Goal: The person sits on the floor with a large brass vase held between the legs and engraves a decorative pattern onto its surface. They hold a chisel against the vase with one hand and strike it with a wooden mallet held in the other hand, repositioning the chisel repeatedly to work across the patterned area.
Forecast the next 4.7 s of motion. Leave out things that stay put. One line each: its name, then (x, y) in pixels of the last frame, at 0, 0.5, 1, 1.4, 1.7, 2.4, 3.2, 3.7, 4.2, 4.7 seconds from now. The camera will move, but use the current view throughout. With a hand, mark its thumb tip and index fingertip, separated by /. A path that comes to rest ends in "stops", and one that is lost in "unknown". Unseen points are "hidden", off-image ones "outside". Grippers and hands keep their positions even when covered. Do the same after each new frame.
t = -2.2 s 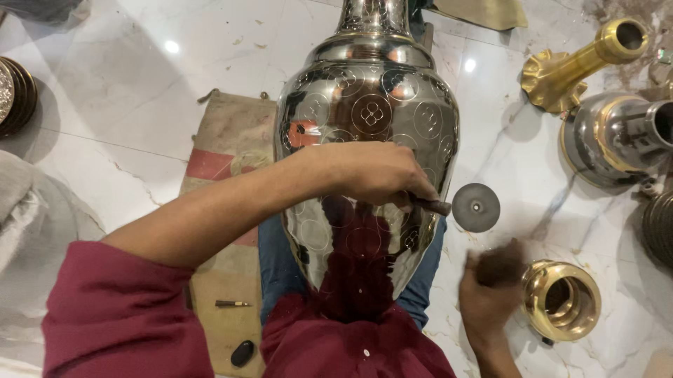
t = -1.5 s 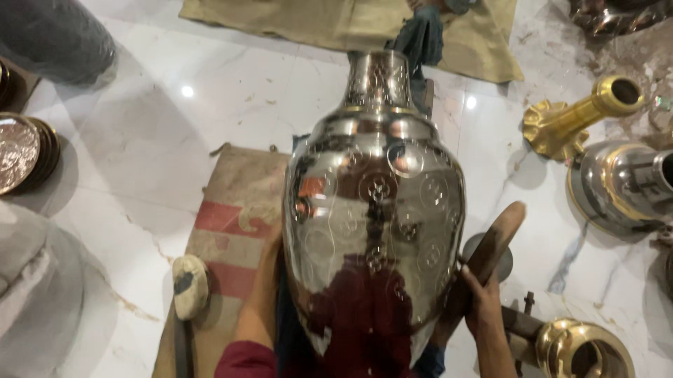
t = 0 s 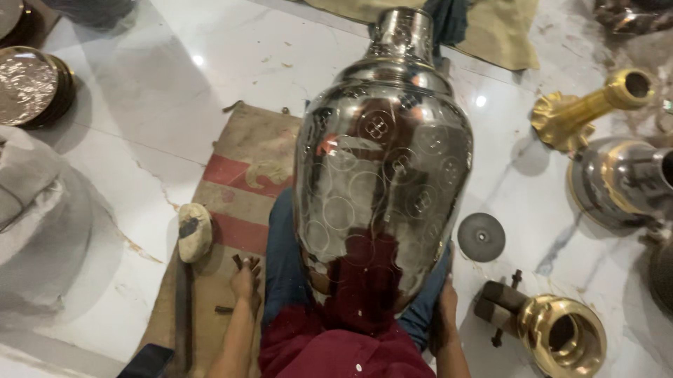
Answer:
dark steel engraving chisel: (242, 264) (241, 242) (272, 177) (397, 176) (423, 205) (366, 197) (401, 163) (436, 213) (430, 204) (368, 189)
long wooden stick mallet: (437, 320) (443, 321) (443, 321) (452, 289) (547, 287) (534, 239) (523, 251) (488, 262) (547, 264) (501, 186)
left hand: (250, 248)/(260, 246) (243, 222)/(253, 219) (286, 180)/(282, 167) (403, 203)/(407, 167) (407, 222)/(441, 194) (387, 205)/(377, 185) (413, 192)/(427, 167) (416, 227)/(460, 213) (416, 219)/(447, 196) (387, 199)/(379, 183)
right hand: (452, 256)/(432, 268) outside (461, 265)/(507, 254) (438, 277)/(451, 278) (477, 287)/(541, 263) (533, 256)/(475, 196) (498, 273)/(548, 224) (460, 292)/(493, 264) (493, 269)/(532, 256) (533, 222)/(491, 165)

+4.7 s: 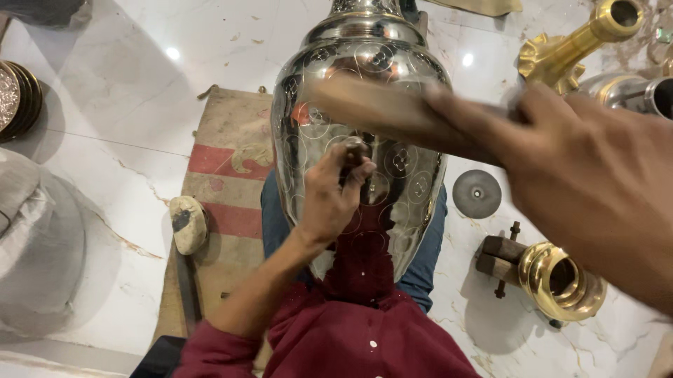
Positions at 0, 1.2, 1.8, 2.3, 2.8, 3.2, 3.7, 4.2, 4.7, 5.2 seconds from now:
dark steel engraving chisel: (351, 158) (341, 180) (400, 156) (411, 164) (410, 166) (405, 167) (336, 182) (340, 168) (344, 167) (393, 162)
long wooden stick mallet: (478, 131) (499, 140) (546, 162) (479, 197) (556, 223) (538, 191) (433, 156) (495, 149) (468, 152) (524, 150)
left hand: (372, 166)/(362, 150) (362, 167)/(349, 156) (400, 177)/(415, 148) (403, 175)/(427, 154) (395, 185)/(425, 156) (393, 186)/(418, 162) (361, 179)/(347, 171) (362, 175)/(344, 158) (365, 173)/(358, 165) (396, 178)/(410, 151)
right hand: (519, 168)/(472, 115) (467, 146)/(385, 117) (497, 190)/(526, 134) (477, 240)/(509, 192) (519, 218)/(560, 195) (490, 223)/(530, 197) (476, 177)/(407, 128) (512, 165)/(450, 117) (479, 172)/(426, 110) (505, 201)/(539, 137)

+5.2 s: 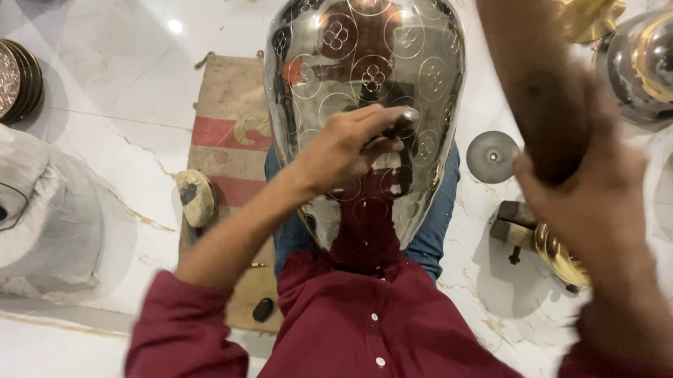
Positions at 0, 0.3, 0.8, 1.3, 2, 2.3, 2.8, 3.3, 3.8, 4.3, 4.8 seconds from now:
dark steel engraving chisel: (397, 124) (427, 149) (433, 157) (435, 134) (399, 114) (358, 119) (345, 171) (345, 135) (339, 150) (367, 117) (391, 123)
long wooden stick mallet: (542, 100) (530, 191) (497, 215) (506, 184) (587, 84) (494, 90) (463, 130) (514, 105) (492, 108) (481, 76) (576, 120)
left hand: (400, 141)/(415, 111) (414, 160)/(449, 140) (424, 158)/(460, 150) (410, 151)/(451, 127) (400, 133)/(411, 102) (375, 133)/(366, 108) (359, 162)/(338, 146) (369, 138)/(347, 121) (362, 135)/(349, 129) (383, 131)/(378, 108) (395, 143)/(402, 110)
right hand: (520, 161)/(561, 85) (478, 204)/(524, 179) (463, 226)/(517, 211) (489, 213)/(520, 176) (535, 152)/(588, 103) (536, 119)/(487, 69) (433, 139)/(337, 120) (528, 118)/(464, 66) (501, 115)/(396, 81) (500, 144)/(508, 35) (533, 154)/(573, 128)

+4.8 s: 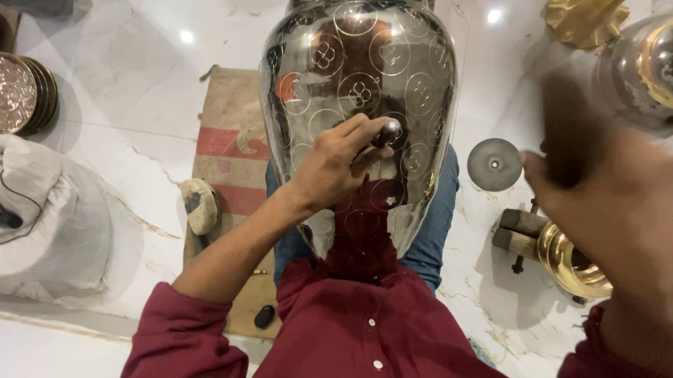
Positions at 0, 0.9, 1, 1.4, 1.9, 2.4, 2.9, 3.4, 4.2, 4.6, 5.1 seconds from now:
dark steel engraving chisel: (385, 134) (432, 182) (425, 147) (253, 124) (276, 162) (265, 157) (235, 103) (415, 99) (344, 126) (331, 143) (389, 76)
long wooden stick mallet: (570, 131) (509, 235) (494, 210) (484, 192) (475, 184) (462, 169) (490, 189) (498, 174) (515, 114) (508, 109) (527, 149)
left hand: (389, 154)/(395, 122) (409, 186)/(440, 178) (407, 163)/(441, 143) (258, 94)/(260, 95) (299, 139)/(309, 126) (285, 151)/(291, 146) (259, 104)/(244, 95) (410, 125)/(435, 71) (364, 122)/(353, 106) (349, 128)/(335, 116) (405, 100)/(412, 75)
right hand: (528, 165)/(568, 139) (482, 222)/(510, 218) (473, 235)/(511, 223) (451, 197)/(471, 183) (455, 180)/(458, 173) (442, 164)/(440, 150) (448, 210)/(468, 194) (461, 212)/(520, 170) (542, 140)/(453, 92) (520, 117)/(422, 83) (489, 191)/(549, 136)

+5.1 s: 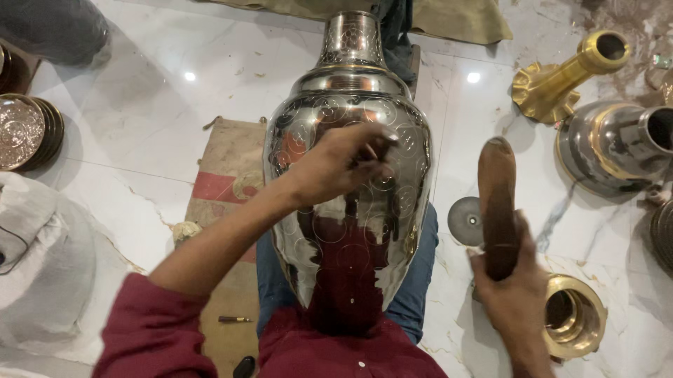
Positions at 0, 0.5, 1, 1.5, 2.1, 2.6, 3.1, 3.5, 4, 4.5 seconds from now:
dark steel engraving chisel: (376, 147) (413, 191) (403, 175) (341, 171) (325, 180) (326, 190) (352, 163) (406, 172) (390, 151) (404, 179)
long wooden stick mallet: (497, 215) (489, 250) (534, 217) (447, 144) (448, 151) (463, 151) (467, 149) (493, 194) (513, 218) (494, 219)
left hand: (390, 168)/(397, 147) (394, 204)/(430, 187) (393, 196)/(417, 167) (359, 176)/(346, 160) (348, 177)/(329, 169) (348, 177)/(330, 167) (368, 176)/(360, 154) (393, 191)/(411, 168) (398, 174)/(404, 144) (390, 199)/(418, 169)
right hand: (466, 250)/(515, 205) (457, 267)/(496, 242) (475, 246)/(521, 205) (502, 180)/(431, 130) (482, 181)/(418, 136) (449, 177)/(368, 137) (487, 182)/(451, 113) (496, 234)/(507, 178) (469, 254)/(517, 209) (482, 243)/(515, 218)

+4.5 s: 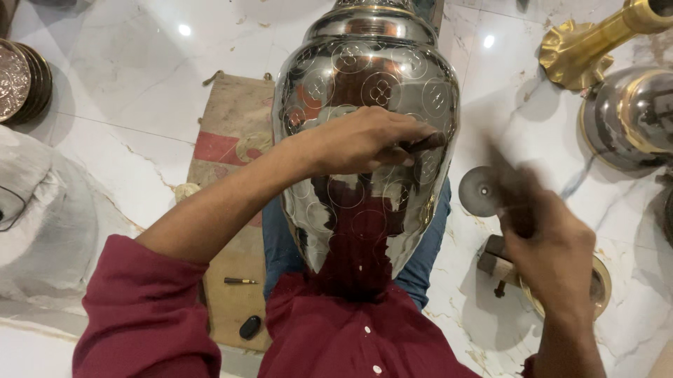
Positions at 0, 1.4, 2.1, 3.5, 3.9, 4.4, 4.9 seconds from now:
dark steel engraving chisel: (424, 143) (347, 138) (381, 134) (435, 151) (434, 144) (381, 127) (341, 168)
long wooden stick mallet: (513, 189) (494, 125) (509, 128) (483, 207) (532, 211) (534, 93) (449, 125)
left hand: (408, 164)/(440, 133) (370, 146)/(354, 121) (391, 153)/(389, 120) (414, 161)/(453, 143) (415, 166)/(447, 135) (393, 148)/(393, 112) (363, 154)/(348, 140)
right hand: (498, 214)/(535, 189) (528, 149)/(475, 97) (531, 144)/(493, 99) (471, 244)/(512, 200) (490, 216)/(558, 184) (542, 158)/(520, 104) (459, 154)/(372, 115)

